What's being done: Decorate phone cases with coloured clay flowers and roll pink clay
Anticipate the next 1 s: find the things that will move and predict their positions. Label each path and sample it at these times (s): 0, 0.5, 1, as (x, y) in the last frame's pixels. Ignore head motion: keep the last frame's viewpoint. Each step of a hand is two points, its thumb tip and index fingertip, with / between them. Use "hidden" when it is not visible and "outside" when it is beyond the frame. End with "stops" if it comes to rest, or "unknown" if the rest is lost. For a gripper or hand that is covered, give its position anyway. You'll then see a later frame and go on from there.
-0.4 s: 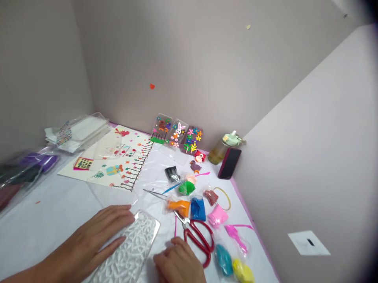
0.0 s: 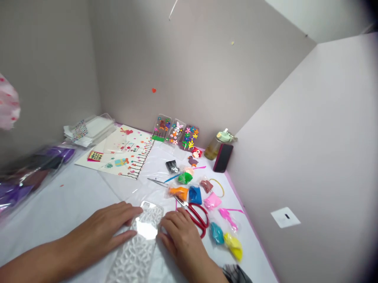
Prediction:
white patterned phone case insert: (136, 248) (143, 246) (141, 256)
clear phone case: (138, 242) (143, 242) (142, 252)
left hand: (135, 226)/(141, 212) (122, 212)/(133, 203) (95, 185)/(108, 175)
right hand: (161, 229)/(160, 230) (165, 211)/(161, 212) (150, 235)/(150, 215)

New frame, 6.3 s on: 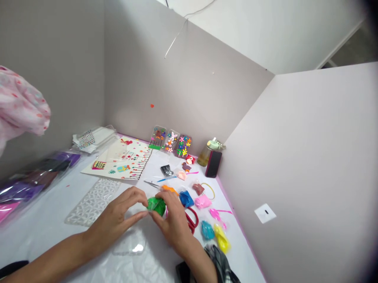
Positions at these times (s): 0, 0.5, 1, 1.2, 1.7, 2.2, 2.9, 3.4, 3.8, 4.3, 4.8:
bag of green clay: (156, 205) (156, 204) (150, 206) (151, 204) (148, 205) (173, 183) stops
bag of pale pink clay: (182, 175) (182, 175) (182, 175) (182, 175) (182, 175) (181, 175) (161, 185) (152, 203) (151, 204) (150, 206) (152, 208)
left hand: (145, 211)/(146, 209) (143, 201)/(143, 204) (143, 203)/(142, 202) (144, 205)/(138, 205) (142, 198)/(137, 201) (140, 192)/(136, 193) (137, 187)/(139, 187) (141, 198)/(136, 204) (142, 198)/(141, 208) (142, 201)/(146, 199) (146, 209)/(152, 202)
right hand: (151, 212)/(152, 201) (153, 207)/(153, 198) (149, 208)/(146, 202) (150, 207)/(148, 198) (148, 207)/(147, 198) (178, 174)/(180, 174) (164, 187)/(166, 186) (154, 205)/(158, 207) (153, 207)/(156, 207) (152, 206)/(157, 206) (153, 207)/(161, 207)

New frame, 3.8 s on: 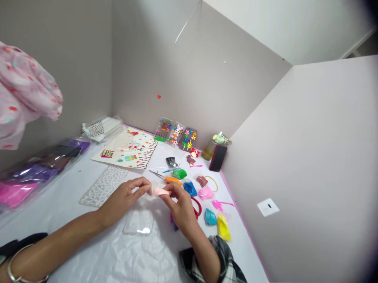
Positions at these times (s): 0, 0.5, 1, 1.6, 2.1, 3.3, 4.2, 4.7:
bag of pale pink clay: (160, 191) (159, 193) (161, 195) (157, 194) (157, 196) (153, 198) (157, 193) (152, 193)
left hand: (151, 185)/(149, 195) (151, 188)/(153, 187) (154, 196)/(160, 190) (155, 194)/(152, 198) (153, 197)/(158, 194) (152, 198)/(154, 200) (148, 193)/(154, 194) (148, 195)/(146, 200)
right hand: (161, 195)/(164, 195) (160, 193)/(164, 194) (161, 195)/(169, 195) (162, 191)/(160, 190) (153, 202)/(155, 196) (157, 200)/(155, 203) (159, 193)/(160, 196) (162, 193)/(159, 194)

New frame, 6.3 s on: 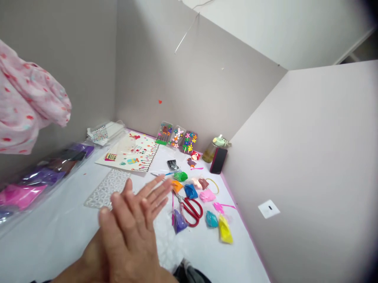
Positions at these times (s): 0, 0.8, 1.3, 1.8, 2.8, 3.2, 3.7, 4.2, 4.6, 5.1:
bag of pale pink clay: (197, 184) (197, 184) (194, 173) (185, 182) (158, 199) (160, 199) (163, 202) (162, 201) (161, 203) (159, 205)
right hand: (78, 265)/(108, 200) (118, 236)/(140, 193) (192, 175)/(190, 170) (187, 184)/(186, 181) (162, 198)/(161, 197) (166, 193)/(165, 200) (158, 202)/(160, 199) (164, 195)/(164, 196) (161, 196)/(162, 197) (156, 200)/(157, 199)

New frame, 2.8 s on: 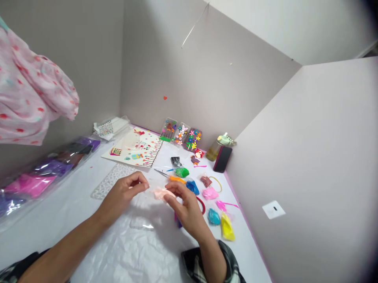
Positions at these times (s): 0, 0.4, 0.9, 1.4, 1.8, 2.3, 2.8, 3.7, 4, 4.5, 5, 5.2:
bag of pale pink clay: (162, 193) (164, 193) (167, 196) (166, 196) (165, 197) (163, 199) (164, 195) (161, 200) (158, 201) (164, 197) (167, 195) (167, 195)
left hand: (151, 182)/(146, 191) (156, 186)/(151, 194) (157, 190)/(150, 193) (151, 185)/(156, 191) (155, 195)/(161, 192) (153, 199)/(155, 205) (155, 192)/(161, 194) (153, 202)/(150, 209) (152, 192)/(147, 207) (157, 199)/(155, 203) (148, 183)/(148, 185) (146, 181)/(151, 188)
right hand: (165, 193)/(165, 192) (169, 189)/(168, 195) (161, 197)/(164, 194) (168, 190)/(168, 191) (165, 191)/(166, 192) (160, 195)/(161, 193) (162, 191)/(165, 192) (156, 198)/(160, 199) (160, 198)/(164, 198) (163, 192)/(166, 194) (165, 189)/(169, 192) (165, 189)/(168, 191)

